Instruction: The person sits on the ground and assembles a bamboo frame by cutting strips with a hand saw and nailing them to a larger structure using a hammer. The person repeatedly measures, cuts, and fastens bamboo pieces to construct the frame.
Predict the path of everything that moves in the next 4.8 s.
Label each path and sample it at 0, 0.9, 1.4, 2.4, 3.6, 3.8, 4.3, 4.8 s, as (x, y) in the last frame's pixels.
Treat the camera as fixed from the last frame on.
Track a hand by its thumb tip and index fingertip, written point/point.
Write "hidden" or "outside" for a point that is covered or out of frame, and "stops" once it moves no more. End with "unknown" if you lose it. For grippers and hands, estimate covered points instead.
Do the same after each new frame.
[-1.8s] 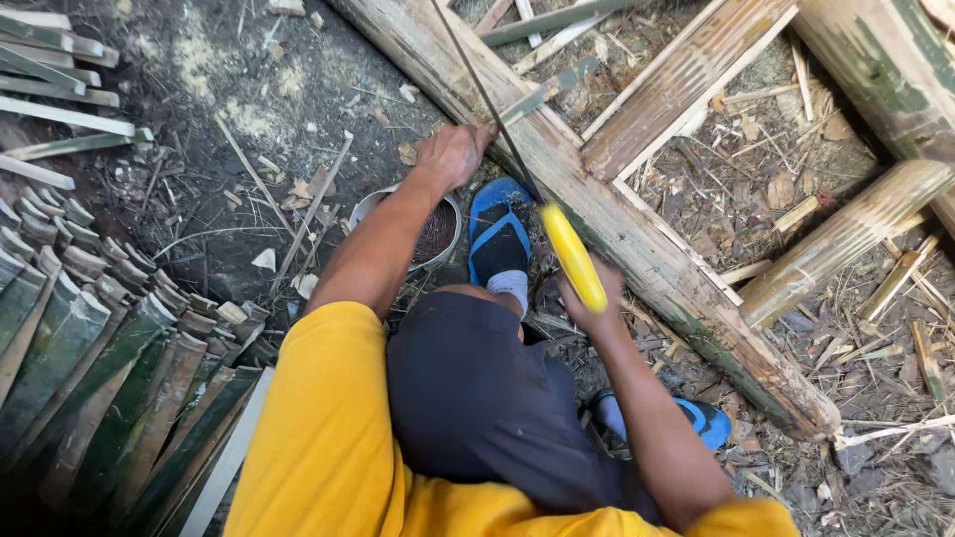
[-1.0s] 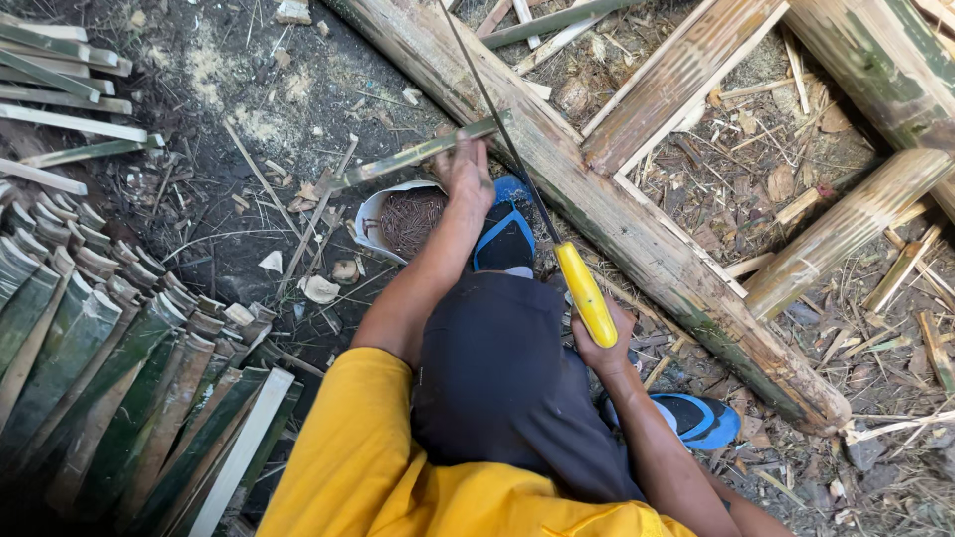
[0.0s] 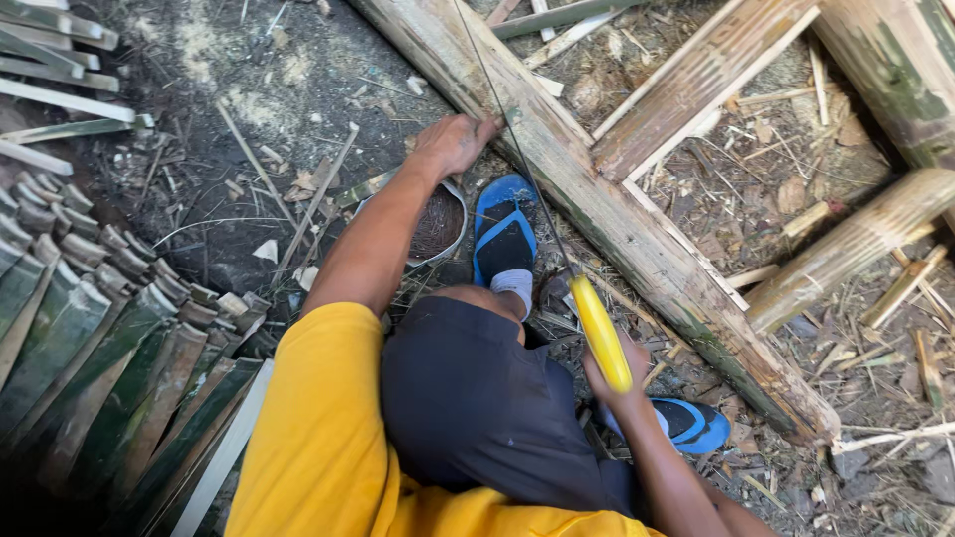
hand saw with yellow handle: (552, 231) (578, 261) (569, 171) (624, 92) stops
claw hammer: (575, 307) (575, 307) (575, 307) (601, 358) (689, 324) (691, 338) (673, 339) (685, 323)
green bamboo strip: (410, 164) (472, 105) (483, 98) (625, 245) (636, 259) (636, 259) (656, 274) (656, 274)
left hand: (498, 121)/(480, 139) (489, 96)/(463, 119) (483, 95)/(454, 120) (647, 305)/(688, 292) (434, 227)/(435, 227) (432, 237)/(432, 229) (602, 200)/(615, 197) (603, 208)/(612, 201)
right hand: (588, 344)/(591, 327) (611, 367)/(614, 350) (585, 253)/(593, 247) (585, 352)/(596, 335) (673, 321)/(682, 311) (672, 331)/(692, 315) (649, 340)/(647, 336) (655, 335)/(666, 309)

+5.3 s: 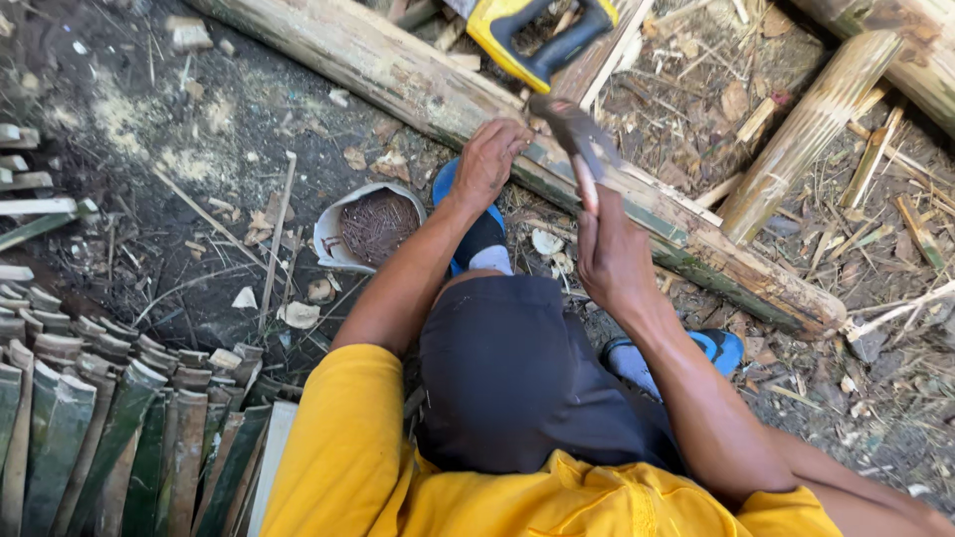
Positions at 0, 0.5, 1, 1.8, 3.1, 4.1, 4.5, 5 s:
claw hammer: (585, 179) (559, 187) (647, 249) (744, 274) (706, 242) (683, 299) (671, 292) (689, 311)
green bamboo strip: (606, 192) (601, 197) (621, 222) stops
left hand: (521, 146)/(526, 137) (519, 148)/(520, 135) (392, 236)/(368, 226) (322, 208)/(311, 199) (643, 248)/(650, 242) (638, 238)/(641, 237) stops
right hand: (584, 214)/(593, 186) (562, 218)/(574, 201) (636, 272)/(644, 259) (717, 288)/(721, 278) (672, 249)/(672, 254) (668, 322)/(675, 317) (664, 321)/(675, 311) (672, 334)/(684, 319)

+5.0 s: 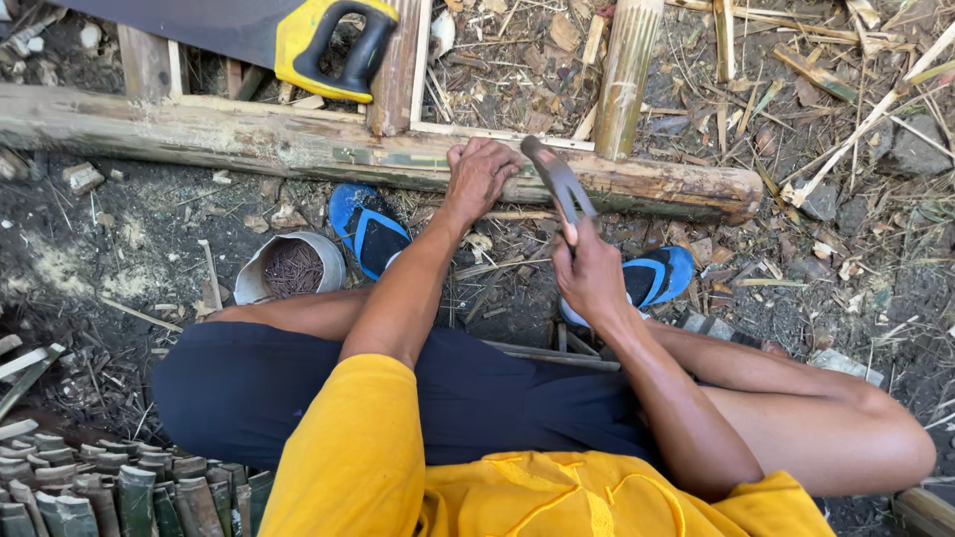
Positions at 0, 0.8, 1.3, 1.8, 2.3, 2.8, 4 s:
claw hammer: (567, 216) (542, 187) (582, 199) (566, 205) (544, 192) (551, 222) (638, 188)
left hand: (516, 173)/(520, 167) (448, 167)/(452, 159) (497, 163)/(498, 156) (501, 167)/(501, 165) (500, 168)/(500, 165) (500, 169)/(503, 161) (578, 94)/(567, 62)
right hand: (562, 245)/(569, 226) (533, 210)/(540, 204) (565, 223)/(573, 221) (568, 236)/(570, 220) (551, 221)/(558, 211) (549, 241)/(552, 225) (604, 206)/(613, 205)

